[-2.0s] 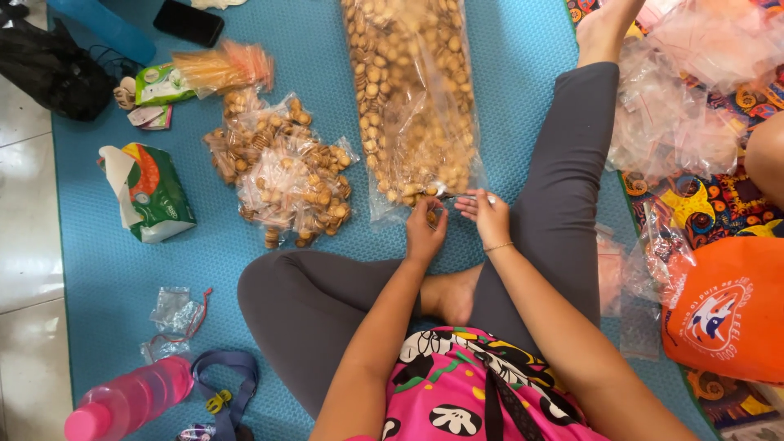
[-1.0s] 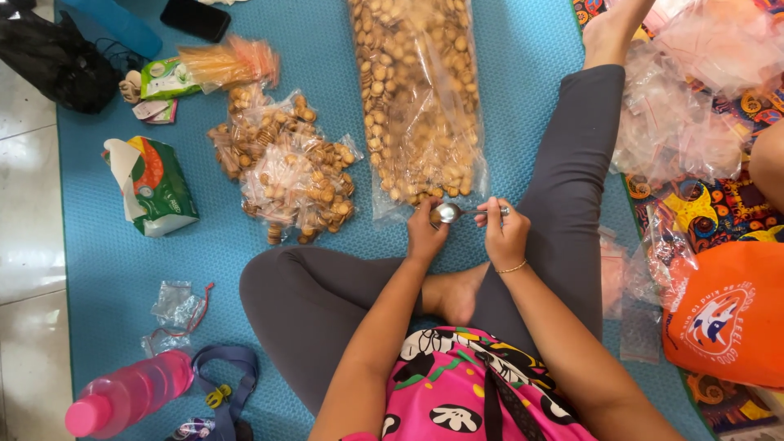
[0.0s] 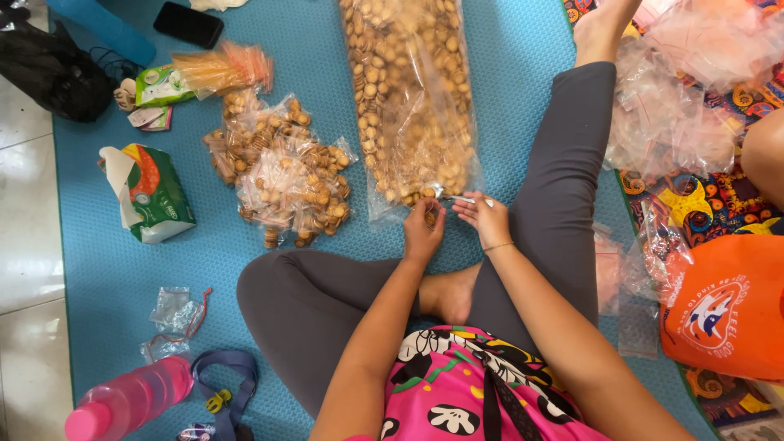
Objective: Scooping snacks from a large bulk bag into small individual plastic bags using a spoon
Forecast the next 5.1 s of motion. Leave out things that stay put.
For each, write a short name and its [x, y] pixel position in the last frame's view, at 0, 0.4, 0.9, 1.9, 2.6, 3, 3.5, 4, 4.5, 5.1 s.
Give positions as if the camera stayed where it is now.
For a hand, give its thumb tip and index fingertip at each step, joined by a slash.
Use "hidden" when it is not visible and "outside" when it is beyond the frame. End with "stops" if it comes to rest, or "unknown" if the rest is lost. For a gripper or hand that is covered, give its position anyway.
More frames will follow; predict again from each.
metal spoon: [458, 197] [469, 197] [462, 209] [454, 194] [467, 208] [464, 202] [460, 171] [454, 168] stops
left hand: [443, 209]/[437, 205] [443, 211]/[435, 204] [441, 215]/[432, 200] [441, 214]/[435, 205] [443, 214]/[432, 200] [443, 211]/[431, 197] [431, 204]/[436, 181] [426, 197]/[430, 197] stops
right hand: [478, 191]/[463, 191] [496, 189]/[479, 193] [487, 195]/[475, 207] [472, 192]/[460, 188] [496, 195]/[484, 203] [489, 196]/[476, 203] [452, 200]/[452, 188] [442, 214]/[441, 196] [437, 201]/[437, 197] [436, 196]/[438, 191]

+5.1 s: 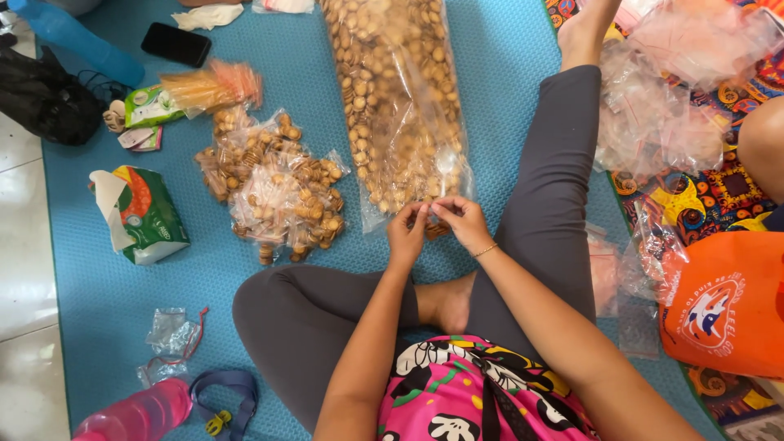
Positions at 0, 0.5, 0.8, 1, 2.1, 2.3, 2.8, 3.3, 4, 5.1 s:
small clear zip bag: [432, 223] [435, 224] [432, 222] [431, 221] [270, 240] [267, 237] [262, 244] stops
small clear zip bag: hidden hidden hidden hidden hidden hidden hidden [605, 263] [643, 255] [426, 228]
left hand: [425, 206]/[428, 205] [424, 207]/[427, 207] [414, 206]/[424, 207] [410, 207]/[421, 209] [266, 217]/[264, 223] [262, 215]/[258, 222] [210, 218]/[181, 223] [214, 218]/[182, 220] [214, 218]/[185, 216] [413, 219]/[422, 217]
right hand: [429, 206]/[431, 200] [433, 205]/[434, 201] [436, 201]/[436, 200] [439, 199]/[437, 199] [436, 206]/[434, 205] [435, 209]/[432, 207] [525, 195]/[525, 194] [591, 272]/[610, 261] [667, 257]/[681, 250] [447, 235]/[439, 225]

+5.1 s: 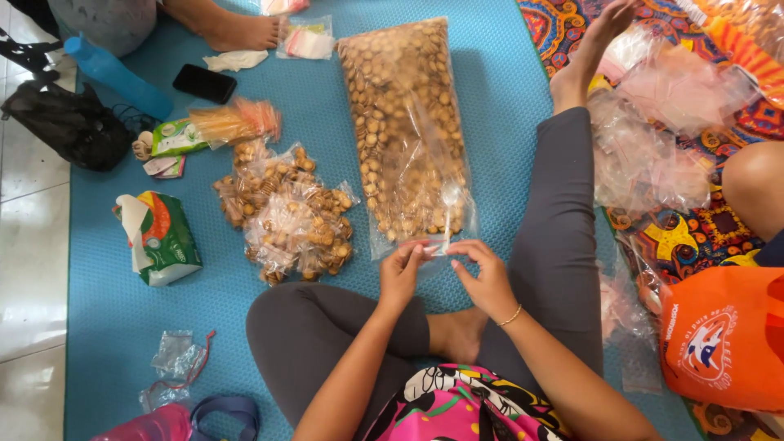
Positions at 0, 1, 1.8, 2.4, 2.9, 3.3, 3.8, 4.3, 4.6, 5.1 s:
metal spoon: [448, 212] [448, 212] [448, 212] [447, 230] [461, 231] [461, 233] [463, 232] [472, 239] [455, 246] [467, 232]
small clear zip bag: [434, 255] [443, 270] [432, 263] stops
left hand: [421, 247]/[429, 244] [456, 274]/[459, 246] [447, 260]/[437, 244] [445, 254]/[430, 241] [446, 255]/[432, 244] [443, 253]/[428, 241] [441, 251]/[428, 242] [438, 253]/[426, 241] [443, 258]/[429, 240] [446, 253]/[431, 243]
right hand: [453, 262]/[446, 252] [454, 296]/[444, 291] [467, 245]/[454, 245] [446, 245]/[442, 231] [475, 234]/[480, 237] [483, 227]/[470, 230] [496, 224]/[480, 226] [514, 218]/[496, 229] [481, 228]/[470, 242] [497, 215]/[485, 228]

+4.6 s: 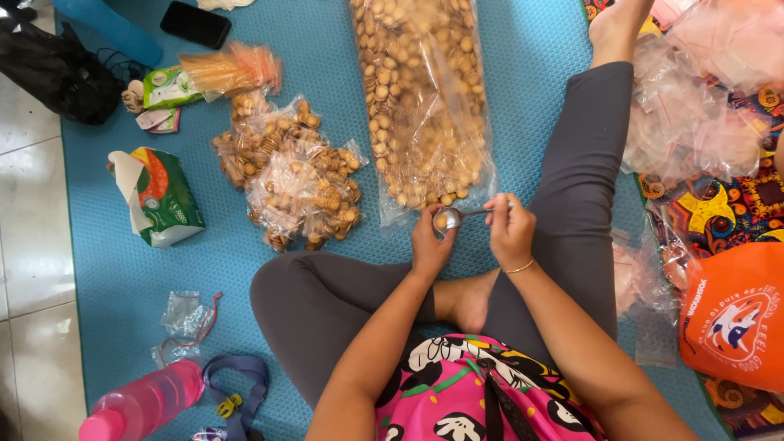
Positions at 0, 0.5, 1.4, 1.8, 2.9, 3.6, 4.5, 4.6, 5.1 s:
metal spoon: [470, 213] [484, 198] [478, 196] [483, 213] [479, 196] [464, 196] [493, 211] [492, 212] [467, 226]
left hand: [456, 225]/[441, 205] [459, 220]/[443, 209] [456, 220]/[440, 210] [451, 226]/[439, 207] [461, 222]/[444, 210] [459, 222]/[444, 211] [454, 223]/[439, 207] [456, 226]/[441, 208] [474, 234]/[455, 216]
right hand: [500, 195]/[487, 209] [518, 180]/[504, 194] [522, 186]/[504, 191] [528, 185]/[509, 201] [505, 183]/[495, 193] [500, 190]/[484, 192] [540, 183]/[519, 200] [534, 182]/[516, 201] [474, 209]/[472, 226]

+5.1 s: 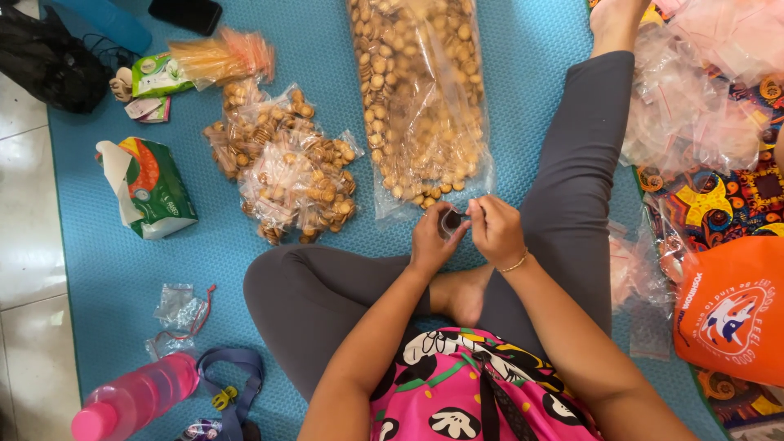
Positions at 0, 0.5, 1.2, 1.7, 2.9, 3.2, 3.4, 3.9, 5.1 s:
metal spoon: [464, 217] [496, 186] [460, 190] [467, 188] [464, 212] [488, 198] [488, 192] [464, 190] [480, 197]
left hand: [471, 225]/[453, 207] [459, 215]/[444, 205] [458, 215]/[445, 208] [458, 213]/[444, 205] [466, 221]/[446, 201] [462, 217]/[444, 204] [466, 220]/[448, 207] [466, 221]/[450, 210] [458, 214]/[440, 208]
right hand: [472, 200]/[469, 218] [540, 168]/[521, 187] [484, 181]/[468, 187] [503, 181]/[485, 186] [481, 198]/[473, 213] [530, 177]/[513, 197] [524, 171]/[509, 188] [491, 177]/[478, 187] [525, 179]/[505, 190]

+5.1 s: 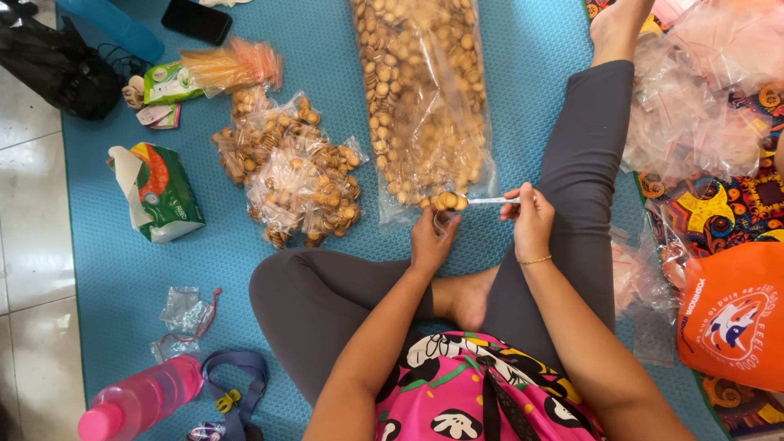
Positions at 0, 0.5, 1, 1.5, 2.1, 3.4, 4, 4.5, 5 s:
metal spoon: [483, 201] [475, 208] [468, 174] [467, 185] stops
small clear zip bag: [442, 222] [445, 222] [443, 218] [446, 226] [456, 216] [287, 220] [250, 225] [263, 244] [265, 246]
left hand: [461, 218]/[443, 212] [465, 221]/[443, 198] [442, 207]/[448, 190] [443, 200]/[448, 201] [450, 200]/[448, 202] [261, 204]/[267, 211] [228, 191]/[231, 205] [243, 203]/[233, 207] [315, 204]/[308, 199]
right hand: [527, 183]/[507, 195] [499, 200]/[486, 213] [468, 210]/[462, 205] [461, 201]/[456, 199] [458, 198]/[458, 196] [475, 198]/[472, 197] [641, 205]/[642, 203] [600, 245]/[622, 231] [608, 244]/[621, 230]

